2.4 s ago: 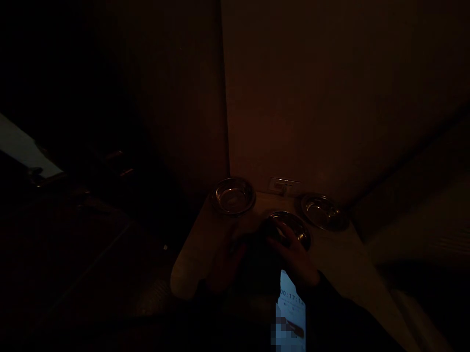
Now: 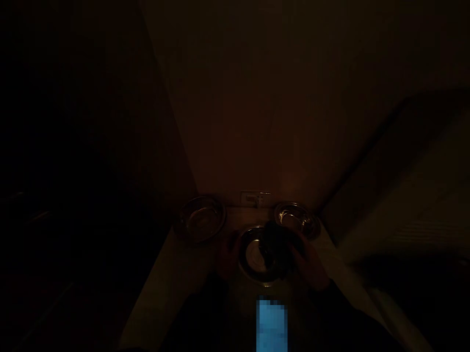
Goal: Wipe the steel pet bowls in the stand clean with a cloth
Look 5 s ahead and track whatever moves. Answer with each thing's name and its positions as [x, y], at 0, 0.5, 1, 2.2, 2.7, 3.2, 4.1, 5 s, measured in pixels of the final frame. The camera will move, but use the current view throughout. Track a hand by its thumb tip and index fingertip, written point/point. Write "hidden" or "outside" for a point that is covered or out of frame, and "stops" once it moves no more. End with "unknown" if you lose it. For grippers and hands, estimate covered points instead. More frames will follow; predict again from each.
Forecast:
dark cloth: [278, 246] [263, 235] [262, 233] [278, 253] [280, 246] [279, 234] [245, 251] [244, 256]
left hand: [238, 236]/[240, 232] [236, 229]/[239, 226] [237, 230]/[241, 228] [247, 241]/[247, 236] [244, 246]/[246, 240] [241, 236]/[245, 236] [232, 234]/[237, 232] [232, 234]/[239, 233]
right hand: [287, 240]/[284, 228] [276, 244]/[269, 223] [272, 238]/[270, 221] [282, 257]/[276, 239] [289, 248]/[291, 232] [284, 249]/[281, 233] [241, 259]/[239, 243] [245, 269]/[234, 261]

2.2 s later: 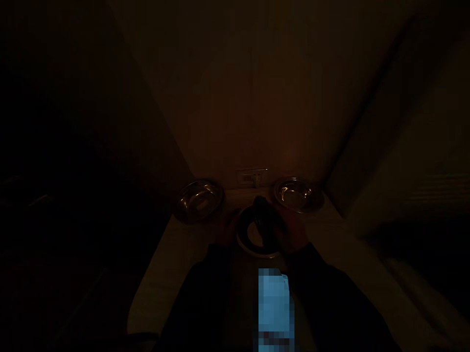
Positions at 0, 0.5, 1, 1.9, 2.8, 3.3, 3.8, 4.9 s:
dark cloth: [267, 219] [269, 212] [265, 199] [238, 223] [236, 227] [238, 220] [239, 221] [244, 222]
steel pet bowl: [259, 231] [255, 233] [250, 225] stops
left hand: [238, 213]/[240, 209] [235, 217]/[239, 212] [232, 209]/[238, 210] [224, 209]/[231, 208] [224, 209]/[233, 208] stops
right hand: [271, 222]/[265, 205] [278, 212]/[279, 197] [271, 213]/[266, 196] [233, 230]/[232, 217] [237, 239]/[227, 233] [238, 233]/[229, 225] [239, 232]/[232, 224] [242, 225]/[237, 219]

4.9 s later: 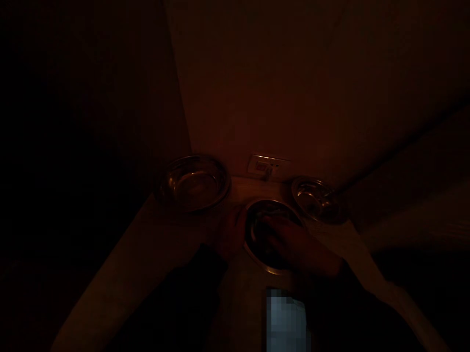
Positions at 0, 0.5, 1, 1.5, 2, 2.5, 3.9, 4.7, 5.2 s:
dark cloth: [267, 230] [262, 239] [268, 228] [264, 234] [264, 225] [249, 238] [263, 225] [259, 226] [257, 229]
steel pet bowl: [273, 236] [274, 236] [275, 235] [274, 236] [273, 232] [262, 236] [269, 234] stops
left hand: [245, 208]/[254, 212] [245, 207]/[254, 210] [246, 208]/[255, 211] [246, 207]/[254, 209] [244, 212]/[249, 211] [232, 205]/[241, 209] [239, 208]/[247, 208] stops
right hand: [266, 235]/[256, 222] [267, 256]/[251, 251] [265, 232]/[258, 223] [261, 250]/[248, 240] [260, 228]/[252, 217] [250, 256]/[234, 249] [259, 226]/[252, 221] [256, 236]/[246, 229] [261, 251]/[246, 241]

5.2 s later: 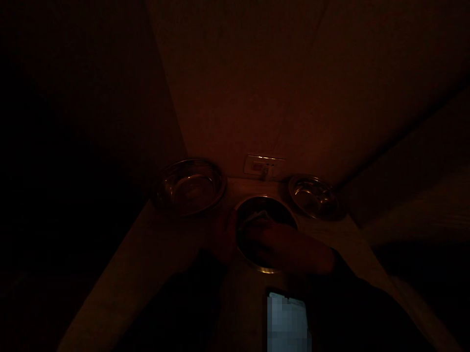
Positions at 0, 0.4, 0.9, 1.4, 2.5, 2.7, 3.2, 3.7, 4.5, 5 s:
dark cloth: [254, 229] [254, 238] [261, 218] [253, 238] [253, 226] [254, 231] [259, 213] stops
steel pet bowl: [266, 233] [265, 230] [265, 227] [265, 230] [263, 225] [265, 225] [264, 223] stops
left hand: [233, 209]/[241, 210] [231, 209]/[237, 204] [233, 207]/[240, 204] [230, 208]/[237, 204] stops
right hand: [258, 251]/[243, 242] [263, 257]/[248, 253] [255, 224]/[248, 209] [257, 255]/[239, 249] [258, 244]/[238, 232] [260, 248]/[239, 243] [258, 226]/[248, 206] [254, 223]/[244, 207] [252, 232]/[239, 216] [256, 229]/[241, 212]

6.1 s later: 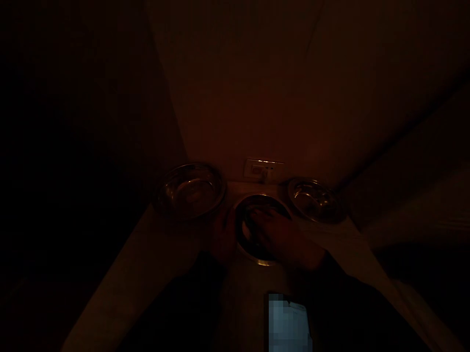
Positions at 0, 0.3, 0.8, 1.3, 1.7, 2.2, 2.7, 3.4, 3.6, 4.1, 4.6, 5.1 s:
dark cloth: [259, 221] [252, 238] [260, 227] [253, 241] [259, 229] [263, 226] [254, 239] [254, 235] [254, 237] [260, 226] [254, 234] [255, 228]
steel pet bowl: [264, 229] [262, 233] [264, 234] [264, 240] [265, 237] [269, 229] [266, 235] stops
right hand: [255, 227]/[246, 217] [257, 249]/[242, 250] [254, 231]/[246, 227] [255, 255]/[240, 256] [256, 232]/[248, 228] [259, 226]/[254, 225] [259, 251]/[247, 255] [260, 249]/[244, 251] [260, 250]/[244, 252] [259, 230]/[249, 228] [261, 246]/[244, 247] [257, 239]/[244, 236]

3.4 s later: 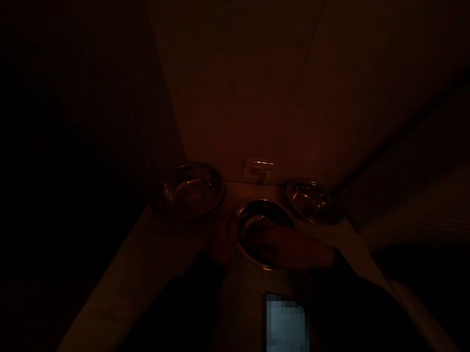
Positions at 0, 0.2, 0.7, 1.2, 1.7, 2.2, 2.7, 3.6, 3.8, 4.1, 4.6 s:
dark cloth: [255, 236] [255, 238] [261, 227] [255, 234] [256, 229] [259, 227] [255, 229] [266, 226] [271, 229] [269, 226] [263, 237]
steel pet bowl: [265, 234] [265, 235] [266, 233] [266, 234] [266, 236] [267, 233] [265, 234] [272, 233] [277, 235] [274, 232] [272, 235]
left hand: [235, 214]/[241, 214] [235, 213]/[242, 215] [236, 214]/[243, 217] [235, 214]/[242, 215] [235, 215]/[242, 215] [237, 215]/[243, 213] [236, 214]/[241, 213] [241, 211]/[248, 219] [246, 211]/[252, 216] [243, 212]/[248, 213] [240, 213]/[246, 216]
right hand: [261, 249]/[245, 252] [261, 250]/[244, 253] [259, 231]/[250, 229] [261, 247]/[245, 248] [258, 240]/[244, 237] [259, 239]/[247, 239] [257, 242]/[243, 239] [265, 233]/[257, 230] [269, 233]/[260, 231] [265, 234]/[256, 231] [267, 252]/[250, 255]

